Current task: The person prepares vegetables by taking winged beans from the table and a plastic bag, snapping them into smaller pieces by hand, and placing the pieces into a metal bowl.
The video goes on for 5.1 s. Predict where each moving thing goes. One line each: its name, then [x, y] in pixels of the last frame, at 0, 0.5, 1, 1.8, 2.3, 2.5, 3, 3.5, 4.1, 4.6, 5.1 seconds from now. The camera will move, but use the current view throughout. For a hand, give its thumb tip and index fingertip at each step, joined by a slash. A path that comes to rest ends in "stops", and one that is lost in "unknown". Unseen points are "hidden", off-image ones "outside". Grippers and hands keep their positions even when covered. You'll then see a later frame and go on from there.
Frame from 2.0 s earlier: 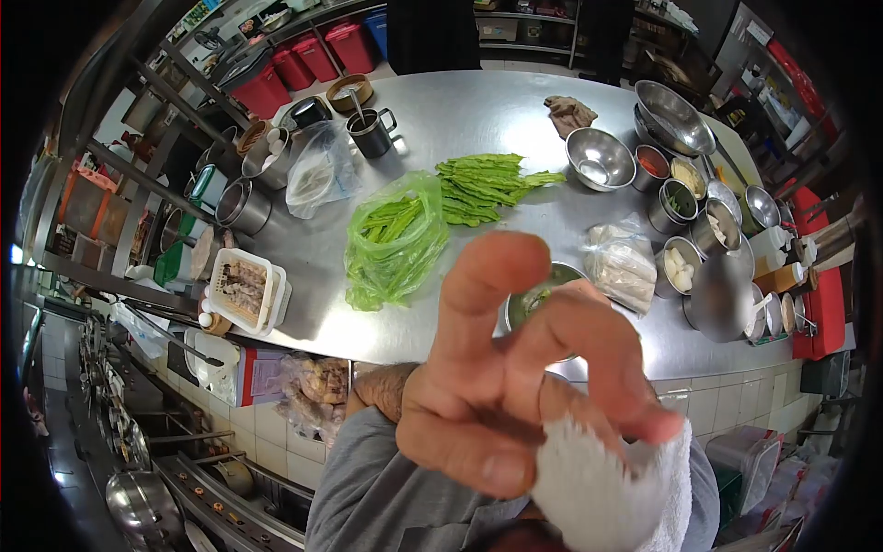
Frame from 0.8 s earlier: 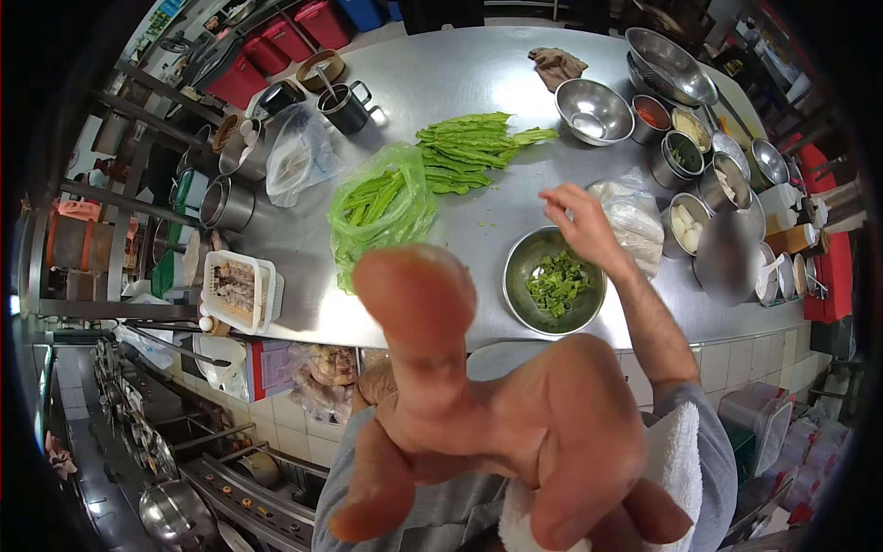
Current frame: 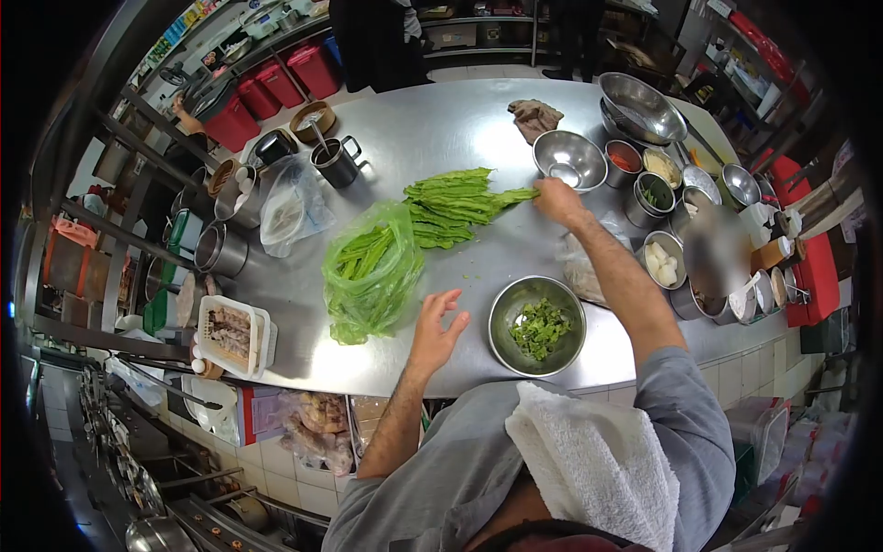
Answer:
winged bean: [499, 199] [511, 245] [460, 310] [462, 331] [470, 300] [440, 286] [471, 305] [475, 332] [502, 297] [481, 304] [359, 238]
left hand: [467, 318]/[460, 293] [497, 279]/[485, 240] [494, 310]/[488, 290] [501, 320]/[502, 307] [466, 271]/[470, 261] [405, 257]/[409, 247] [438, 277]/[408, 254] [515, 340]/[516, 322] [505, 298]/[505, 282] [459, 266]/[472, 262] [338, 225]/[336, 207]
right hand: [541, 200]/[540, 194] [550, 261]/[555, 249] [516, 304]/[512, 290] [508, 323]/[517, 317] [519, 316]/[514, 319] [533, 328]/[532, 314] [517, 318]/[527, 318] [526, 337]/[533, 334] [517, 292]/[509, 306] [505, 305]/[503, 300] [540, 342]/[537, 327]

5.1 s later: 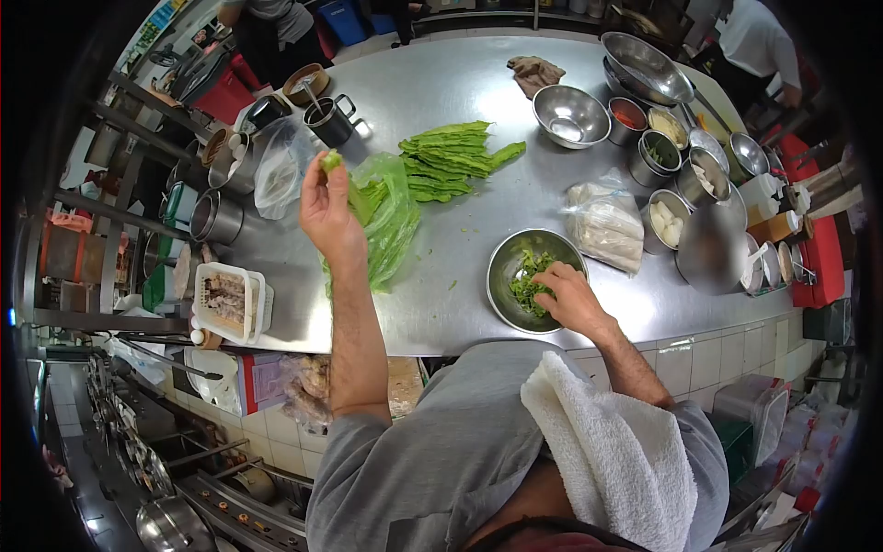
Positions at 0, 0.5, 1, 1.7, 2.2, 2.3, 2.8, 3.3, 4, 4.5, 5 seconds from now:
green plastic bag: [378, 221] [378, 221] [356, 229] [355, 231] [365, 233] stops
winged bean: hidden hidden hidden hidden [439, 197] [444, 198] [442, 209] [442, 209] [442, 209] [441, 187] [455, 248]
left hand: [324, 173]/[323, 156] [389, 213]/[366, 187] [351, 251]/[348, 248] [342, 268]/[323, 255] [403, 256]/[385, 225] [397, 252]/[379, 223] outside unknown
right hand: [541, 297]/[538, 281] [529, 277]/[526, 265] [448, 217]/[442, 203] [411, 152]/[405, 139] [463, 210]/[463, 196] [474, 209]/[474, 193] [822, 436]/[831, 382] unknown

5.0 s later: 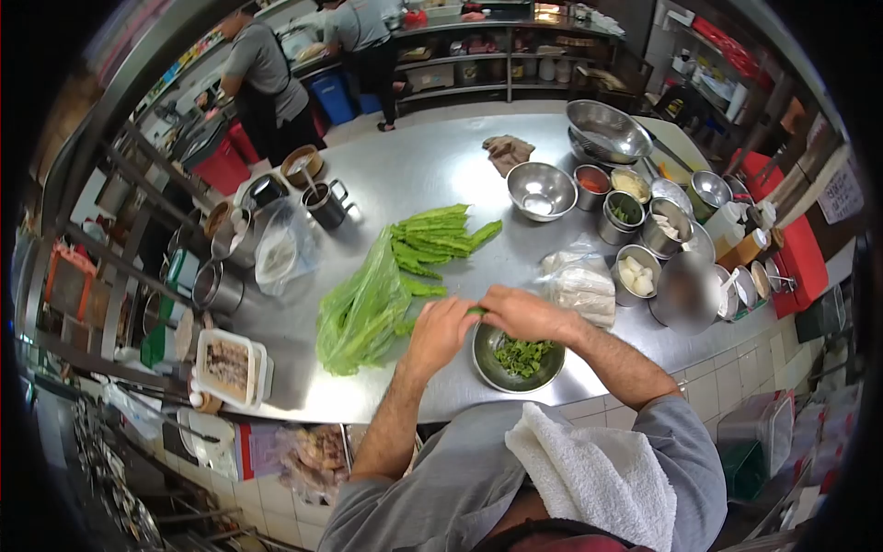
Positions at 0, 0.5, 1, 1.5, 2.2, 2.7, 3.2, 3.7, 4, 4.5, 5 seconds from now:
winged bean: [440, 319] [445, 343] [464, 342] [430, 312] [463, 338] [460, 342] [466, 347] [474, 359] [488, 342] [427, 328] hidden
left hand: [476, 321]/[472, 306] [476, 344]/[473, 329] [483, 338]/[482, 326] [388, 287]/[398, 271] [479, 348]/[484, 323] [485, 335]/[484, 326] [487, 348]/[487, 338] [484, 363]/[485, 353] [487, 349]/[485, 342] [401, 305]/[399, 297] [367, 302]/[357, 292]
right hand: [488, 319]/[485, 312] [488, 345]/[490, 335] [492, 327]/[489, 337] [504, 360]/[504, 355] [493, 348]/[506, 353] [492, 330]/[488, 348] [497, 336]/[499, 342] [498, 361]/[506, 354] [495, 347]/[499, 347] [494, 349]/[499, 355] [525, 351]/[522, 341]

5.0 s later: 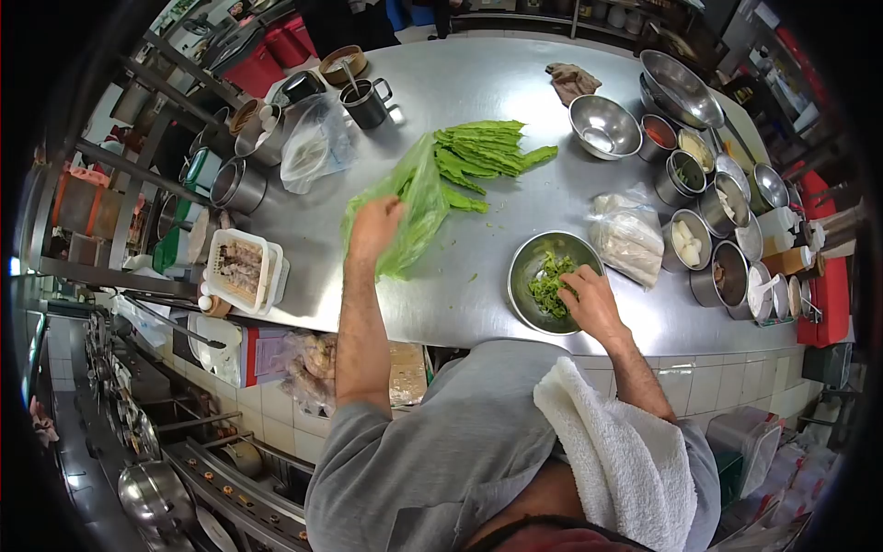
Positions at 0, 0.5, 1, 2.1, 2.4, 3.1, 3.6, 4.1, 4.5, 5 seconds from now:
winged bean: [462, 201] [461, 200] [520, 203] [499, 243] [521, 248] [531, 254] [510, 239] [478, 213] [443, 200] [503, 239]
left hand: [401, 206]/[391, 195] [477, 215]/[485, 202] [537, 219]/[541, 207] [540, 260]/[538, 249] [542, 252]/[540, 244] [531, 230]/[537, 227] [486, 189]/[497, 192] [428, 169]/[443, 166] [387, 164]/[404, 158] [468, 199]/[475, 184]
right hand: [565, 291]/[564, 279] [552, 289]/[551, 275] [568, 235]/[574, 210] [551, 261]/[556, 254] [549, 252]/[554, 259] [544, 241]/[540, 252] [544, 272]/[549, 276] [588, 290]/[587, 290] [599, 294]/[601, 293] [539, 269]/[550, 272]

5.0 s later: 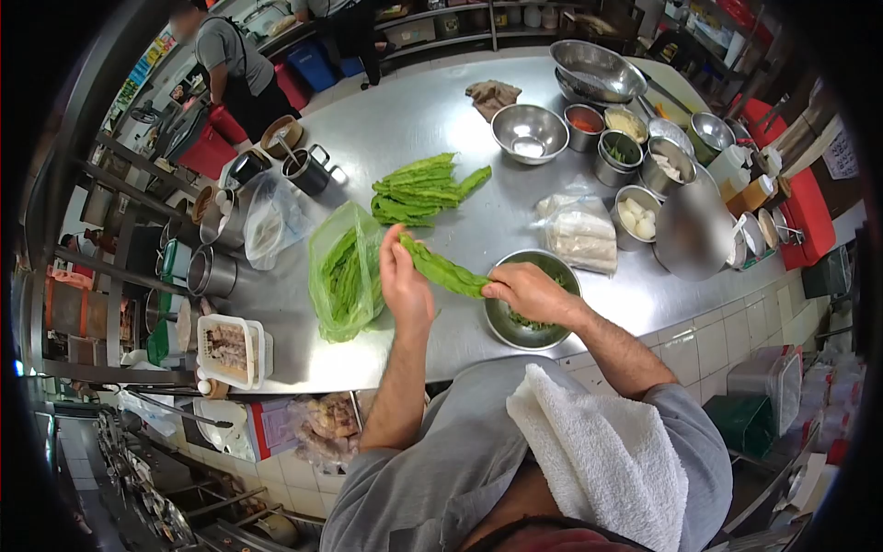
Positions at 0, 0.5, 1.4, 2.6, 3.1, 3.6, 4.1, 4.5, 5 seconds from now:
metal bowl with green bean pieces: [531, 299] [531, 299] [531, 299] [530, 299] [532, 299] [525, 297] [489, 292] stops
winged bean: [444, 272] [443, 284] [445, 297] [348, 243] hidden hidden hidden hidden hidden
left hand: [399, 246]/[404, 229] [483, 298]/[485, 280] [487, 295]/[487, 284] [362, 252]/[333, 236] [338, 303]/[322, 292] [288, 271]/[277, 270] [434, 214]/[429, 189] [453, 202]/[453, 187] [444, 161]/[440, 152]
right hand: [484, 290]/[498, 290] [496, 296]/[499, 289] [497, 287]/[500, 290] [556, 290]/[551, 276] [552, 275]/[551, 257] [563, 280]/[552, 269] [529, 288]/[522, 261] [550, 303]/[553, 280] [584, 292]/[582, 271]

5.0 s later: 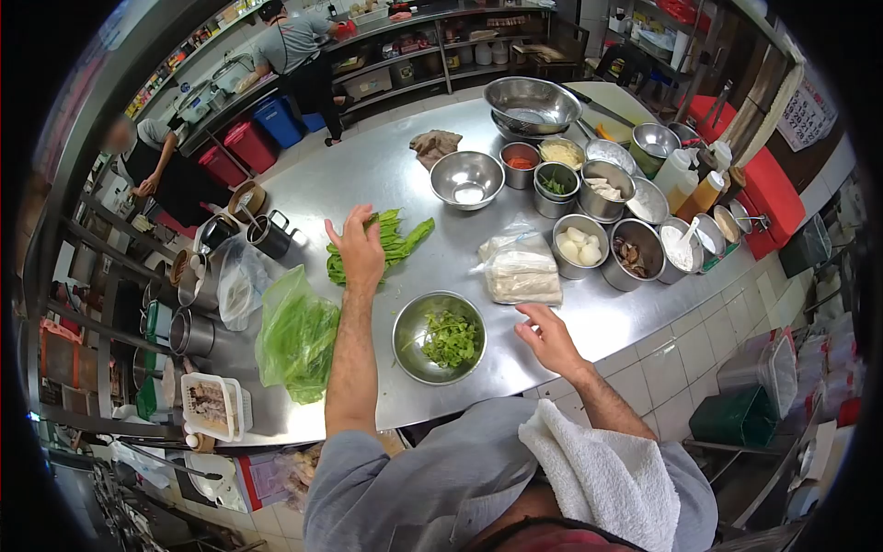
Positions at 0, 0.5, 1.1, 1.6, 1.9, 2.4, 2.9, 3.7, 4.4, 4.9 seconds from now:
winged bean: [362, 237] [431, 327] [423, 345] [420, 334] [410, 317] [371, 314] [401, 319] [393, 349] [399, 349] [412, 337]
left hand: [376, 223]/[371, 215] [460, 319]/[455, 305] [448, 335]/[447, 323] [422, 329]/[422, 323] [406, 310]/[408, 307] [333, 300]/[338, 281] [419, 336]/[421, 314] [418, 349]/[415, 336] [423, 351]/[423, 339] [417, 336]/[416, 327]
right hand: [520, 329]/[518, 309] [472, 321]/[474, 309] [459, 332]/[464, 325] [432, 327]/[440, 327] [422, 320]/[422, 328] [410, 348]/[407, 331] [424, 340]/[434, 341] [428, 344]/[429, 342] [432, 342]/[436, 354] [431, 328]/[428, 330]

